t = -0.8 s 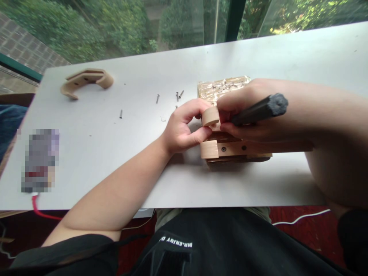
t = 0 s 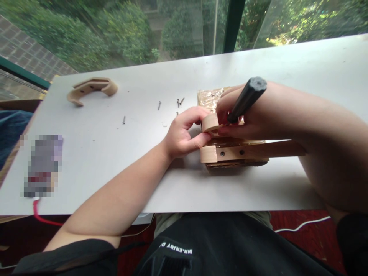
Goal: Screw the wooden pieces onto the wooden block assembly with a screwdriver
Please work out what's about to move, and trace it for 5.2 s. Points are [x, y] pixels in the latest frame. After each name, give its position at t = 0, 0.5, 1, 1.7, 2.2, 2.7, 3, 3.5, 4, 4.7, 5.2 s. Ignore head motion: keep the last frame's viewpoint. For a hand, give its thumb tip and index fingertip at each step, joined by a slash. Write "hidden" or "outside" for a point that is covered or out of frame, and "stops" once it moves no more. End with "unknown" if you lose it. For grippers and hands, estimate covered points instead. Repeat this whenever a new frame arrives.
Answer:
black-handled screwdriver: [244, 103] [245, 101] [252, 104] [249, 96] [221, 126] [233, 110] [236, 106] [243, 102] [246, 93] [237, 88] [235, 89]
right hand: [219, 131]/[230, 126] [218, 131]/[214, 105] [219, 127]/[222, 87] [214, 110]/[226, 93] [215, 137]/[220, 124] [217, 130]/[214, 120] [219, 127]/[204, 106] [216, 126]/[209, 92] [218, 110]/[220, 87] [221, 105]/[222, 88] [219, 107]/[220, 90]

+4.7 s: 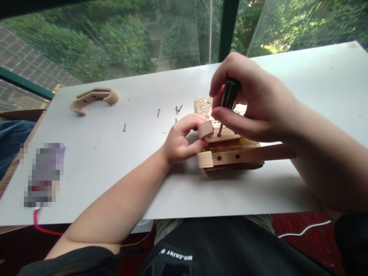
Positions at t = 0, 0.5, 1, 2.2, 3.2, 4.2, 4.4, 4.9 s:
black-handled screwdriver: [228, 98] [227, 99] [216, 104] [236, 96] [238, 103] [230, 108] [230, 108] [233, 112]
right hand: [215, 114]/[216, 98] [214, 116]/[214, 100] [216, 125]/[216, 118] [228, 113]/[216, 94] [230, 114]/[225, 109] [225, 118]/[220, 114] [223, 119]/[219, 115] [217, 117]/[233, 119]

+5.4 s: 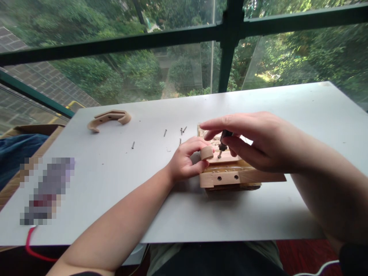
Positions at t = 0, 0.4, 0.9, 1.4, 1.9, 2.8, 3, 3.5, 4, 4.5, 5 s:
black-handled screwdriver: [225, 140] [228, 144] [226, 136] [233, 134] [229, 137] [235, 143] [236, 142] [226, 137] [231, 139] [230, 143] [232, 139]
right hand: [226, 142]/[202, 130] [222, 151]/[212, 155] [234, 137]/[209, 130] [223, 137]/[222, 139] [234, 146]/[218, 141] [225, 150]/[220, 152] [225, 152]/[221, 155] [228, 149]/[216, 141] [217, 148]/[228, 143] [227, 151]/[223, 152] [229, 149]/[227, 144]

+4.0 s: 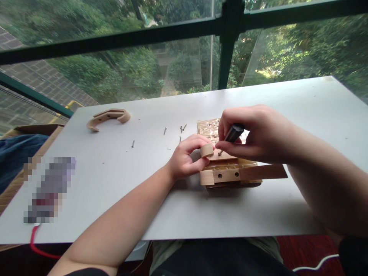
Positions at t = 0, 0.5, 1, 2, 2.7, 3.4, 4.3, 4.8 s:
black-handled screwdriver: [232, 136] [231, 140] [232, 136] [231, 140] [229, 136] [226, 131] stops
right hand: [217, 145]/[228, 140] [227, 148]/[223, 149] [229, 146]/[227, 141] [229, 150]/[223, 150] [222, 148]/[219, 143] [216, 142]/[217, 138] [215, 143]/[216, 136] [213, 143]/[217, 133]

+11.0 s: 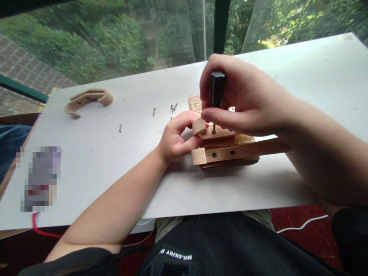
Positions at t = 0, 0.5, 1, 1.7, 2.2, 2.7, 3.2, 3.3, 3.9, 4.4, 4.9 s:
right hand: [204, 118]/[207, 99] [203, 118]/[209, 100] [204, 120]/[207, 99] [205, 121]/[207, 100] [210, 104]/[212, 101] [206, 104]/[211, 102] [205, 115]/[209, 99] [205, 116]/[210, 99] [200, 120]/[212, 97] [200, 119]/[213, 95] [205, 116]/[210, 96]

